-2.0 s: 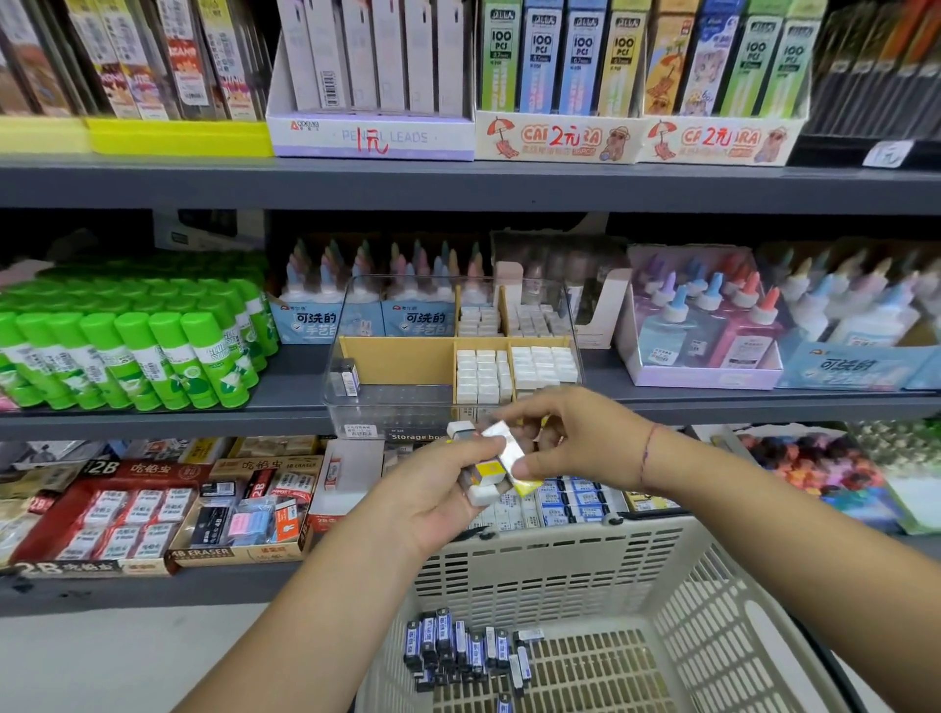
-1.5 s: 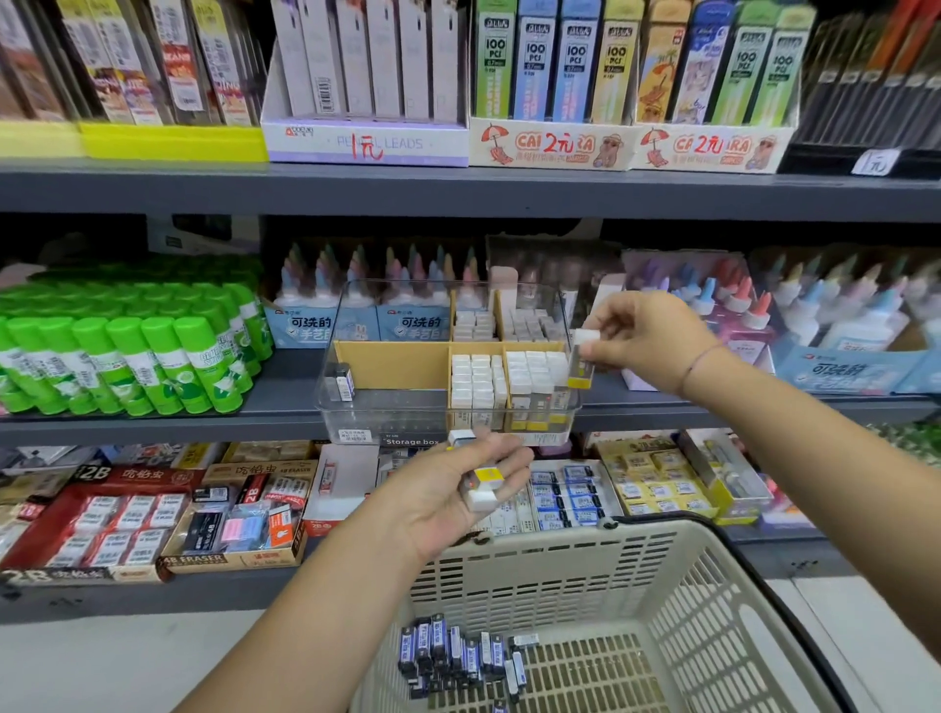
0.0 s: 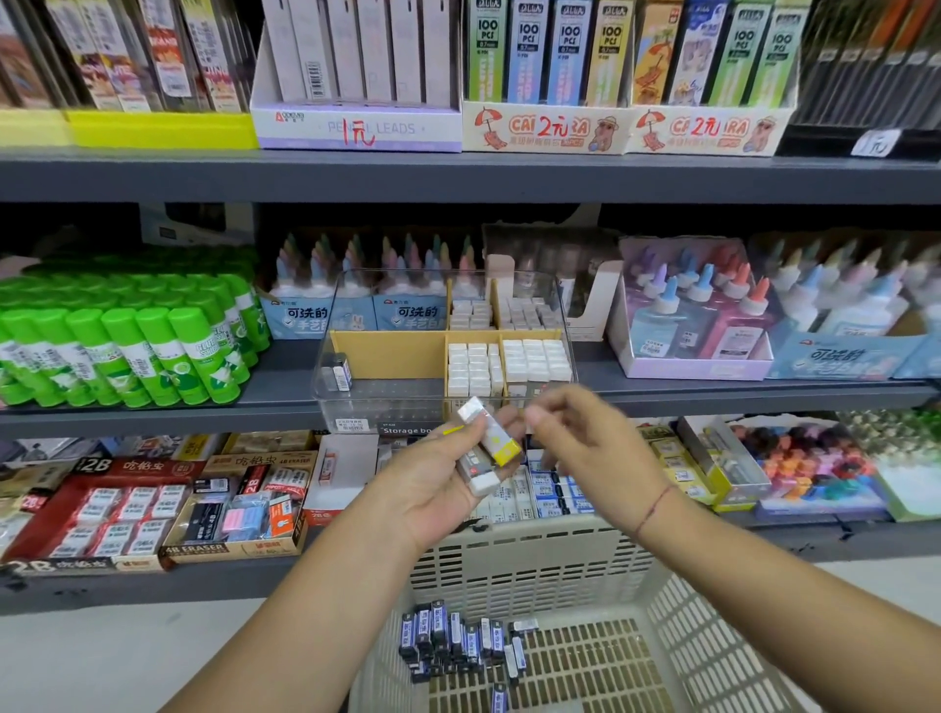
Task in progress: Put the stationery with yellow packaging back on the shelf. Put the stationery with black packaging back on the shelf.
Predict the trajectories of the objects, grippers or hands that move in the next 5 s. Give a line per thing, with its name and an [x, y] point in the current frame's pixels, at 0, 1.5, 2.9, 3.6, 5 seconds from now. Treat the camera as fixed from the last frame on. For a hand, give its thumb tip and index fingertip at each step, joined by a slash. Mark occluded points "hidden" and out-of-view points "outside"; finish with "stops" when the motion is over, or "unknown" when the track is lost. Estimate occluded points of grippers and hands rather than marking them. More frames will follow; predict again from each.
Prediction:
left hand: [493, 419]/[514, 415] [491, 410]/[493, 406] [456, 446]/[442, 396] [404, 590]/[362, 533] [401, 594]/[362, 540]
right hand: [520, 415]/[522, 419] [523, 388]/[518, 373] [541, 425]/[539, 415] outside/[518, 627] [450, 655]/[475, 602]

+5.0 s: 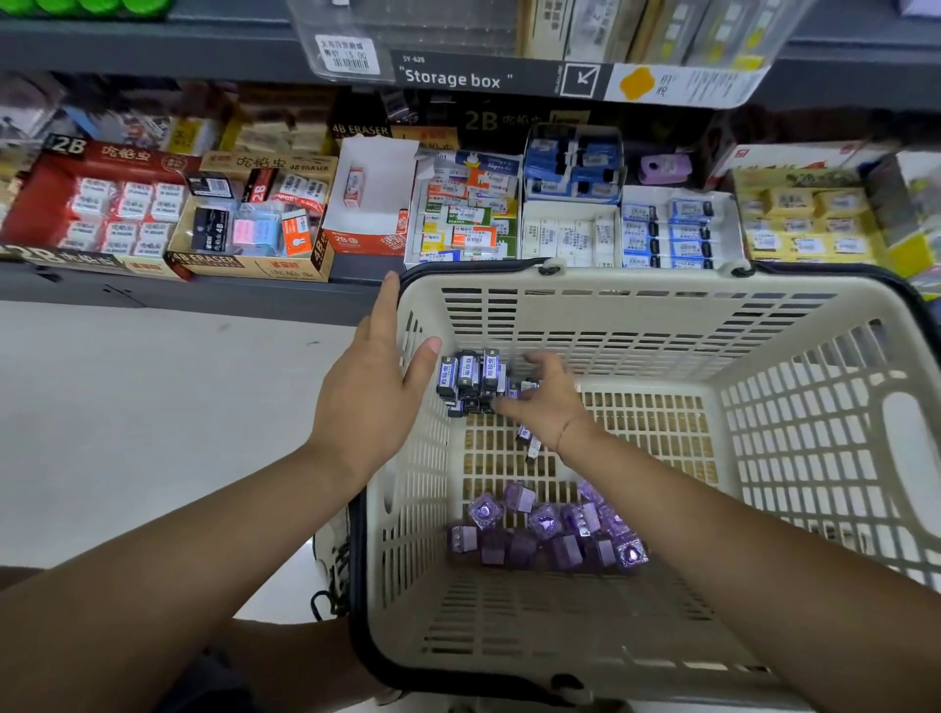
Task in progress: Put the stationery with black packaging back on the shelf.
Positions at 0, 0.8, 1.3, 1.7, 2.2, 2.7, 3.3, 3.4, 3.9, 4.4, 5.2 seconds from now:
bunch of black erasers: [476, 378] [461, 387] [463, 394] [460, 398] [534, 182] hidden hidden hidden hidden hidden hidden
left hand: [434, 335]/[386, 266] [436, 331]/[386, 259] [435, 329]/[386, 257] [437, 330]/[388, 259] [462, 156]/[536, 218] outside outside outside outside outside outside
right hand: [489, 401]/[522, 357] [452, 361]/[465, 375] [456, 366]/[467, 376] [454, 375]/[470, 378] [482, 226]/[526, 216] [423, 30]/outside unknown

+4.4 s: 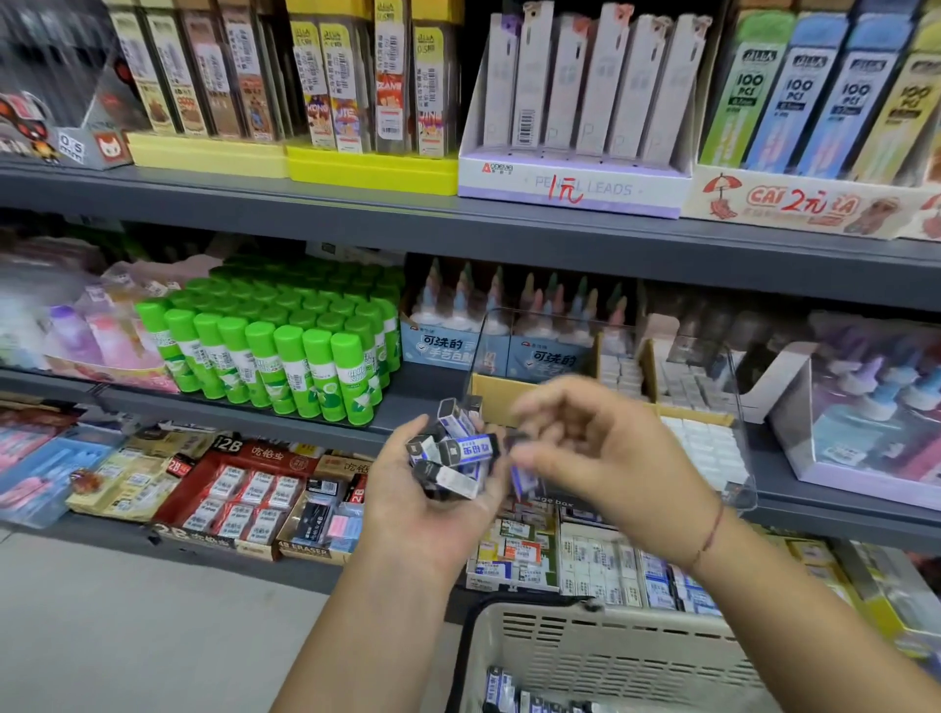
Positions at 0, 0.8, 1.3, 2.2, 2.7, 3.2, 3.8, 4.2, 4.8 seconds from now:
bunch of black erasers: [451, 453] [419, 442] [447, 451] [444, 455] [440, 453] [439, 458] [446, 462] [441, 456] [438, 456]
black eraser with blue label: [522, 470] [487, 423] hidden hidden hidden hidden hidden hidden hidden
black eraser with blue label: [470, 448] [437, 436] [466, 448] [466, 447] [462, 446] [463, 449] [482, 453] [538, 427] [510, 424]
left hand: [446, 408]/[476, 411] [408, 393]/[432, 397] [443, 401]/[464, 406] [440, 404]/[467, 401] [439, 400]/[466, 399] [439, 404]/[467, 405] [454, 407]/[479, 405] [438, 403]/[466, 403] [438, 402]/[464, 402]
right hand: [506, 461]/[506, 429] [490, 414]/[493, 411] [474, 384]/[468, 375] [530, 418]/[537, 411] [500, 422]/[510, 436] [509, 417]/[506, 420] [479, 474]/[473, 446] [527, 427]/[545, 421] [503, 424]/[514, 408]

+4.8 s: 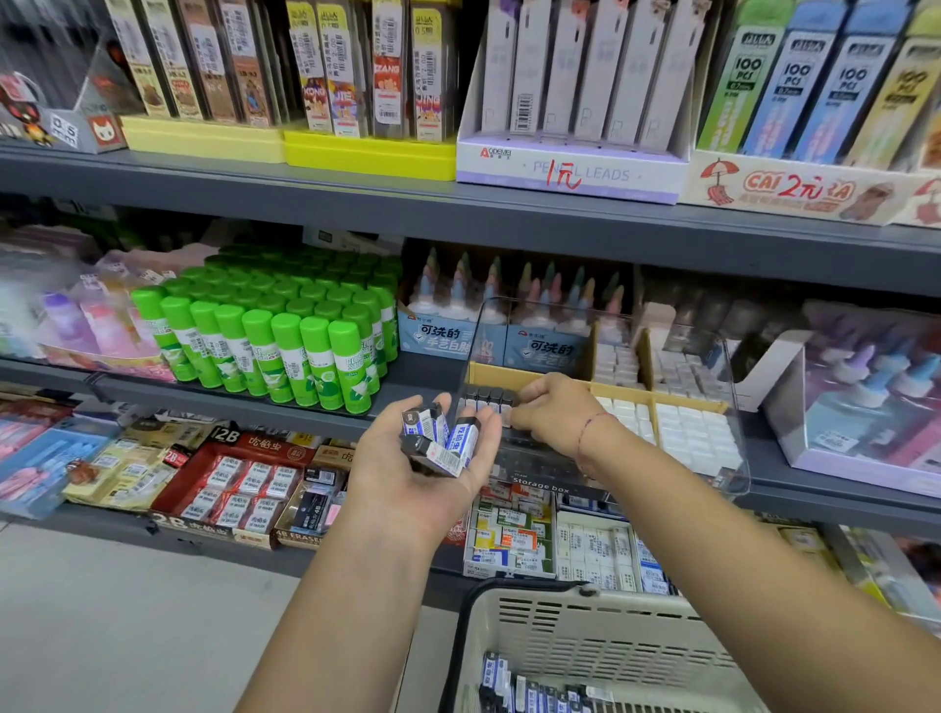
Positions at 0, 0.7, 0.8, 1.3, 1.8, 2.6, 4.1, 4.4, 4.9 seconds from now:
bunch of black erasers: [437, 441] [455, 448] [457, 447] [430, 438] [435, 439] [437, 442] hidden hidden hidden
black eraser with blue label: [462, 438] [490, 445] [494, 443] [544, 399] [534, 401] [519, 415] stops
left hand: [436, 387]/[462, 388] [465, 399]/[490, 398] [466, 398]/[488, 396] [438, 390]/[467, 385] [440, 390]/[469, 385] [444, 394]/[473, 392] [469, 407]/[477, 413] [469, 407]/[481, 414] [469, 404]/[487, 413]
right hand: [501, 411]/[512, 396] [487, 462]/[489, 419] [491, 463]/[496, 421] [540, 414]/[558, 386] [536, 405]/[543, 385] [525, 406]/[532, 401] [526, 401]/[529, 382] stops

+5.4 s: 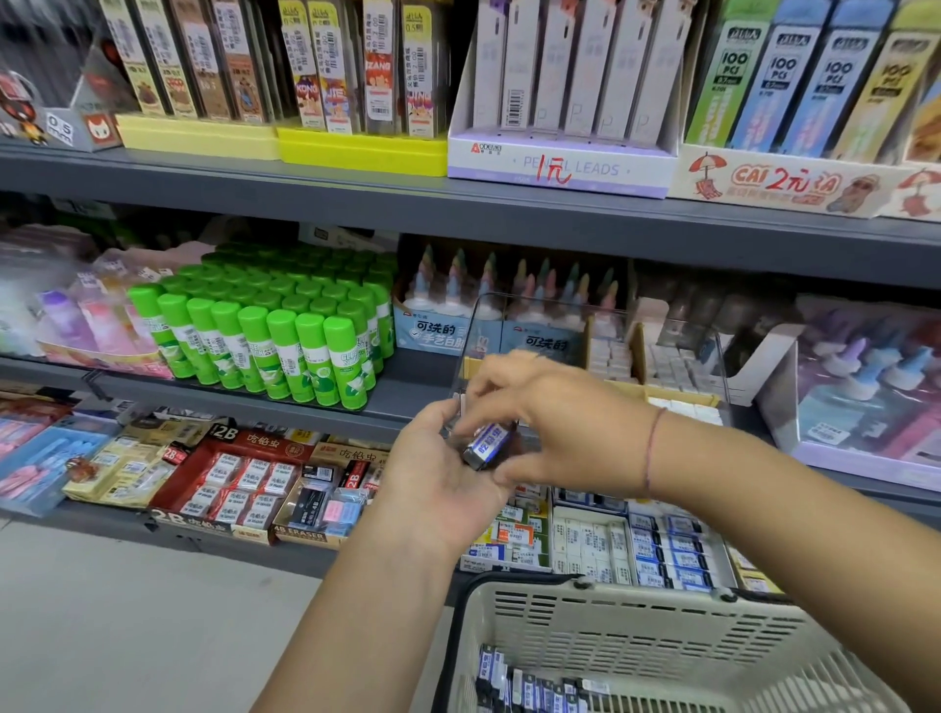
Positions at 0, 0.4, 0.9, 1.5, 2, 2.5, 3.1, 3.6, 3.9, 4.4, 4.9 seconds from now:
black eraser with blue label: hidden [523, 396] [548, 393] [526, 411] [531, 413] stops
black eraser with blue label: [487, 444] [497, 448] [486, 451] [487, 447] [505, 445] [541, 391] hidden hidden hidden hidden hidden
black eraser with blue label: hidden hidden hidden hidden hidden [477, 440] [477, 438] [503, 421] [543, 414] [569, 406] [563, 420]
left hand: [475, 398]/[511, 399] [479, 402]/[516, 408] [482, 409]/[503, 417] [497, 418]/[510, 416] [492, 418]/[526, 418] [492, 427]/[502, 424] [492, 426]/[500, 422] [506, 404]/[519, 419] [536, 407]/[544, 408] [473, 389]/[435, 393] [479, 394]/[437, 390]
right hand: [488, 473]/[452, 435] [508, 415]/[510, 395] [539, 398]/[534, 375] [522, 396]/[528, 388] [500, 459]/[476, 421] [541, 404]/[537, 383] [550, 401]/[541, 394] [527, 391]/[515, 373] [533, 386]/[528, 383] [564, 411]/[563, 387] [550, 402]/[563, 385]

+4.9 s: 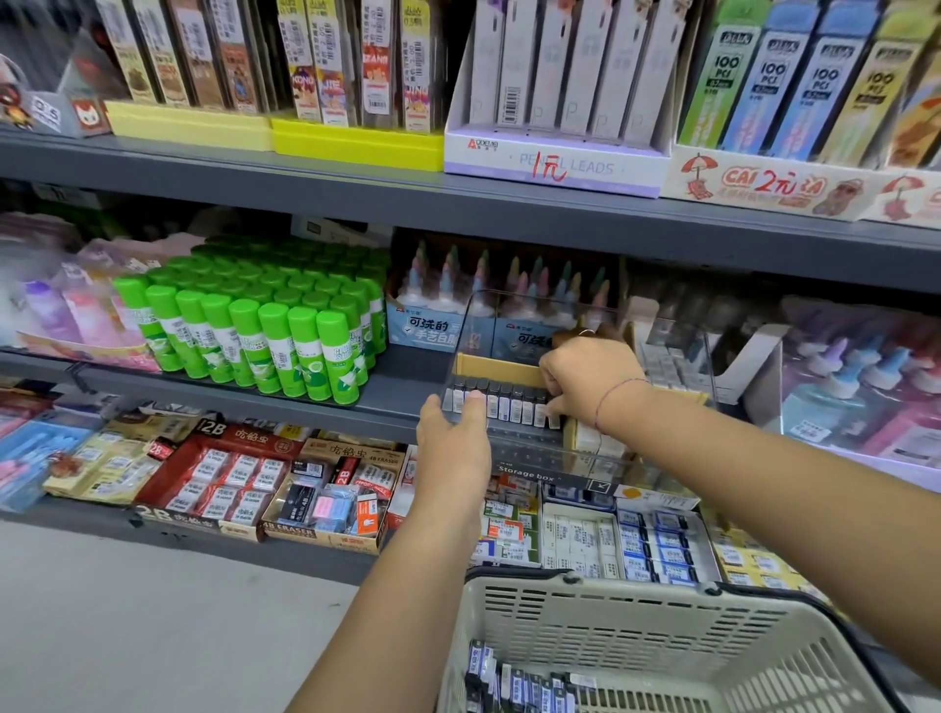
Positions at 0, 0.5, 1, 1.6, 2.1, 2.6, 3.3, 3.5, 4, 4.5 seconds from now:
bunch of black erasers: hidden [490, 675] [490, 675] [473, 693] outside outside [581, 624] [614, 525] [586, 463] [548, 449]
left hand: [472, 389]/[430, 385] [465, 444]/[430, 435] [485, 592]/[458, 552] [482, 595]/[455, 553] [483, 595]/[456, 554] [489, 595]/[462, 555] [543, 569]/[553, 574] [579, 491]/[627, 505] [561, 407]/[606, 397] [535, 398]/[564, 381]
right hand: [542, 398]/[555, 381] [552, 382]/[566, 386] outside/[546, 669] [467, 639]/[475, 676] [465, 664]/[467, 677] [468, 671]/[471, 687] [574, 562]/[579, 567] [591, 495]/[600, 476] [586, 452]/[602, 369] [542, 483]/[561, 445]

